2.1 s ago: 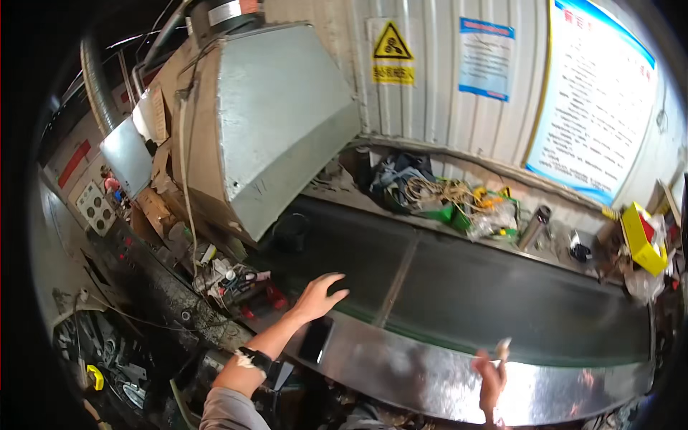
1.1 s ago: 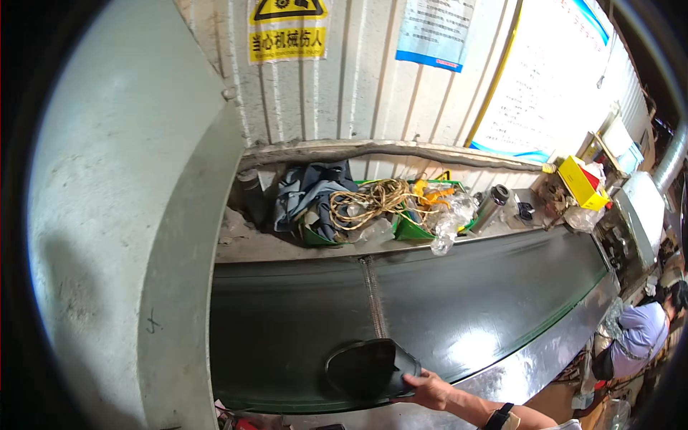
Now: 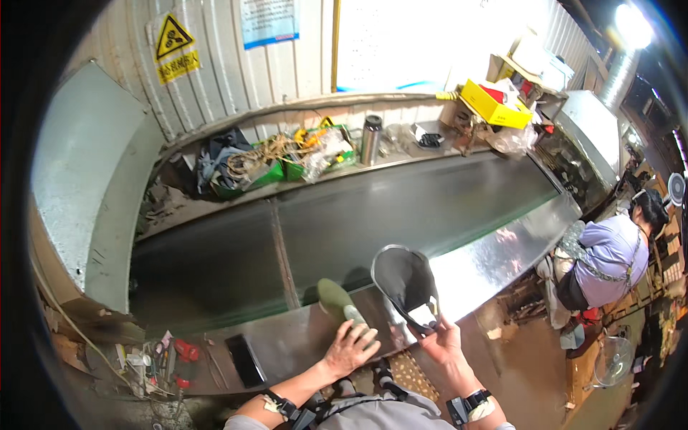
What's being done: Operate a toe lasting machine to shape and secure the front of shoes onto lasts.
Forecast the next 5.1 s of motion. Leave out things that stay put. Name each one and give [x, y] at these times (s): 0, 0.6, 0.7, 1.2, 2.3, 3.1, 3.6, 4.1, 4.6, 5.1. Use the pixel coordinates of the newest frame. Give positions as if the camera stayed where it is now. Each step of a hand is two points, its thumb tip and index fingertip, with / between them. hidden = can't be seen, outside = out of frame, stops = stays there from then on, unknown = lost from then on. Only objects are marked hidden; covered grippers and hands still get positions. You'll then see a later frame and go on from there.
black leather shoe upper: [406, 285] [374, 323] [365, 326] [354, 316] [359, 330] outside hidden hidden hidden hidden
green shoe last: [340, 304] [345, 304] [360, 321] [370, 337] hidden outside hidden hidden hidden hidden
left hand: [368, 351]/[378, 344] [331, 284]/[351, 296] [339, 293]/[344, 299] [322, 284]/[320, 285] [329, 311]/[320, 311] outside unknown
right hand: [445, 313]/[430, 309] [409, 361]/[409, 347] [393, 378]/[391, 369] [364, 360]/[382, 325] [386, 380]/[384, 345] outside unknown

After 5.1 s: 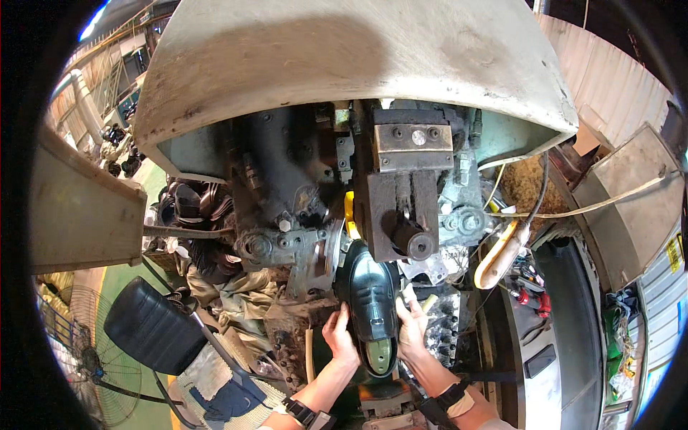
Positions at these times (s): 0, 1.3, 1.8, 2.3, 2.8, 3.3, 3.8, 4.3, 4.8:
black leather shoe upper: [369, 296] [373, 294] [373, 294] [373, 294] [373, 294] [367, 292] [373, 300] [379, 313] [379, 313]
green shoe last: [377, 353] [381, 352] [381, 352] [381, 352] [381, 352] [377, 336] [376, 338] [380, 348] [380, 348]
left hand: [343, 305]/[350, 313] [289, 389]/[285, 387] [281, 351]/[273, 340] [275, 376]/[272, 370] [371, 350]/[344, 314] [385, 334]/[347, 299] [383, 336]/[341, 295] [382, 366]/[354, 331] [358, 379]/[345, 342]
right hand: [397, 299]/[399, 286] [458, 364]/[459, 367] [452, 354]/[455, 356] [482, 406]/[478, 407] outside outside outside outside [482, 390]/[487, 369]

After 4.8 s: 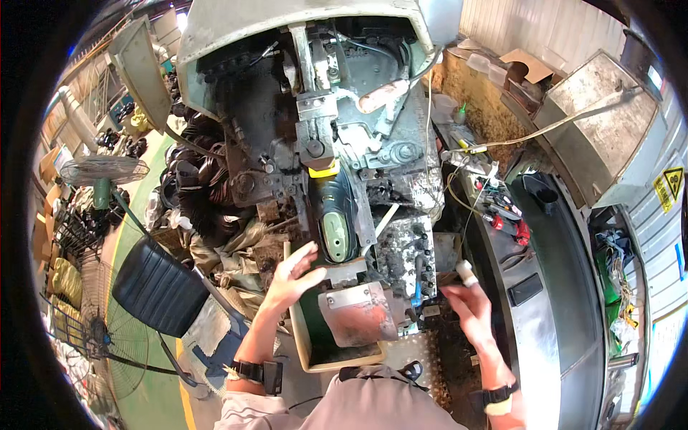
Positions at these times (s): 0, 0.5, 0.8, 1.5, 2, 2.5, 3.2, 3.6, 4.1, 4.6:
black leather shoe upper: [331, 201] [331, 201] [329, 191] [523, 344] outside outside stops
green shoe last: [335, 233] [335, 233] [347, 220] [507, 391] outside outside stops
black leather shoe upper: [541, 191] [541, 191] [541, 191] [541, 191] [541, 191] [541, 191] [543, 206] [569, 317] [563, 345] [562, 385]
green shoe last: hidden hidden hidden [528, 174] [528, 174] [528, 174] hidden hidden hidden [575, 320]
left hand: [323, 275]/[314, 245] [305, 265]/[306, 245] [298, 251]/[294, 230] [526, 307]/[526, 288] [500, 355]/[501, 341] [511, 319]/[510, 309] [550, 223]/[552, 206] [537, 207]/[538, 192] [527, 222]/[529, 208] [548, 330]/[559, 334]
right hand: [453, 300]/[456, 277] [330, 248]/[380, 194] [327, 247]/[362, 195] [467, 399]/[522, 365] outside [500, 372]/[512, 360] [563, 344]/[556, 348] [563, 332]/[557, 344] [550, 368]/[547, 365] [536, 416]/[537, 402]

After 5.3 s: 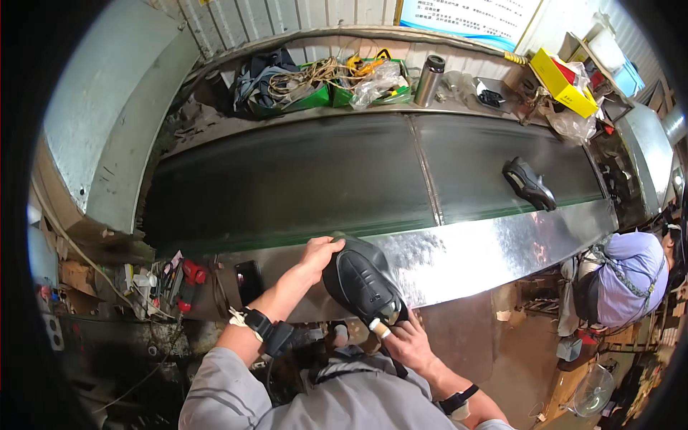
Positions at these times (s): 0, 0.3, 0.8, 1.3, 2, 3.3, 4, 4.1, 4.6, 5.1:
black leather shoe upper: [360, 279] [356, 269] [373, 297] [334, 328] outside outside outside outside outside outside
green shoe last: [385, 312] [378, 300] [400, 322] [374, 369] outside outside stops
left hand: [344, 241]/[347, 244] [336, 229]/[330, 231] [365, 264]/[340, 261] [311, 292]/[298, 290] outside outside outside outside outside outside
right hand: [386, 339]/[381, 328] [369, 320]/[395, 282] [398, 339]/[405, 304] [362, 323]/[368, 297] outside outside outside outside outside/[187, 429] outside/[195, 428]

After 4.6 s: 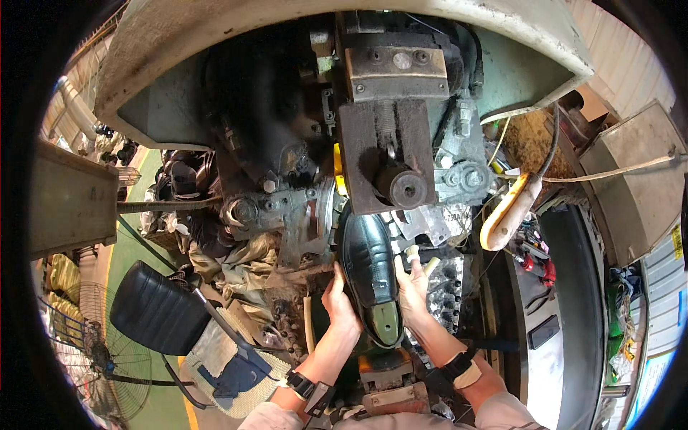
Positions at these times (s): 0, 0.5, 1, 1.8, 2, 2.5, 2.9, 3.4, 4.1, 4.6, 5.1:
black leather shoe upper: [370, 263] [368, 252] [368, 252] [368, 252] [365, 252] [361, 252] [359, 253] [362, 257] [362, 261] [375, 272] [375, 273]
green shoe last: [386, 321] [386, 324] [386, 324] [386, 324] [385, 310] [385, 308] [384, 309] [386, 312] [382, 313] [386, 336] [378, 327]
left hand: [335, 265]/[352, 265] [312, 279]/[322, 283] [308, 362]/[304, 358] [351, 313]/[321, 285] [405, 302]/[344, 266] [393, 295]/[347, 264] [392, 296]/[345, 265] [391, 297]/[345, 266] [377, 280]/[343, 261] [386, 300]/[357, 270] [368, 300]/[364, 277]
right hand: [397, 260]/[410, 244] [417, 271]/[417, 261] [457, 294]/[469, 285] [432, 300]/[433, 289] [426, 305]/[434, 295] [426, 305]/[431, 294] [426, 305]/[428, 297] [426, 302]/[427, 292] [431, 299]/[431, 288] [436, 295]/[442, 291] [368, 321]/[414, 259]

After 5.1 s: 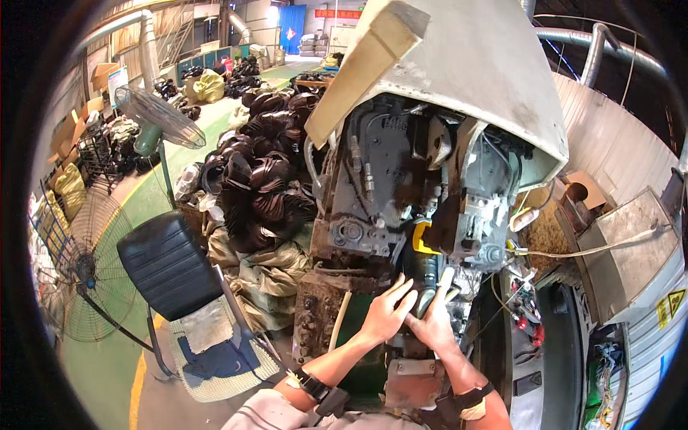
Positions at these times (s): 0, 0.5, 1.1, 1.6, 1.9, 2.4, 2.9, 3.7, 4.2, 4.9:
black leather shoe upper: [423, 274] [441, 329] [564, 402] outside outside outside stops
green shoe last: [424, 304] [452, 381] outside outside outside outside stops
left hand: [410, 295]/[408, 281] [443, 309]/[440, 291] [541, 378]/[538, 369] [485, 415]/[482, 406] [486, 402]/[483, 393] [512, 392]/[526, 373] [513, 389]/[528, 367] [513, 389]/[528, 364] [515, 389]/[529, 367] [549, 330]/[563, 316]
right hand: [403, 315]/[449, 274] [427, 386]/[470, 345] outside/[530, 425] outside unknown

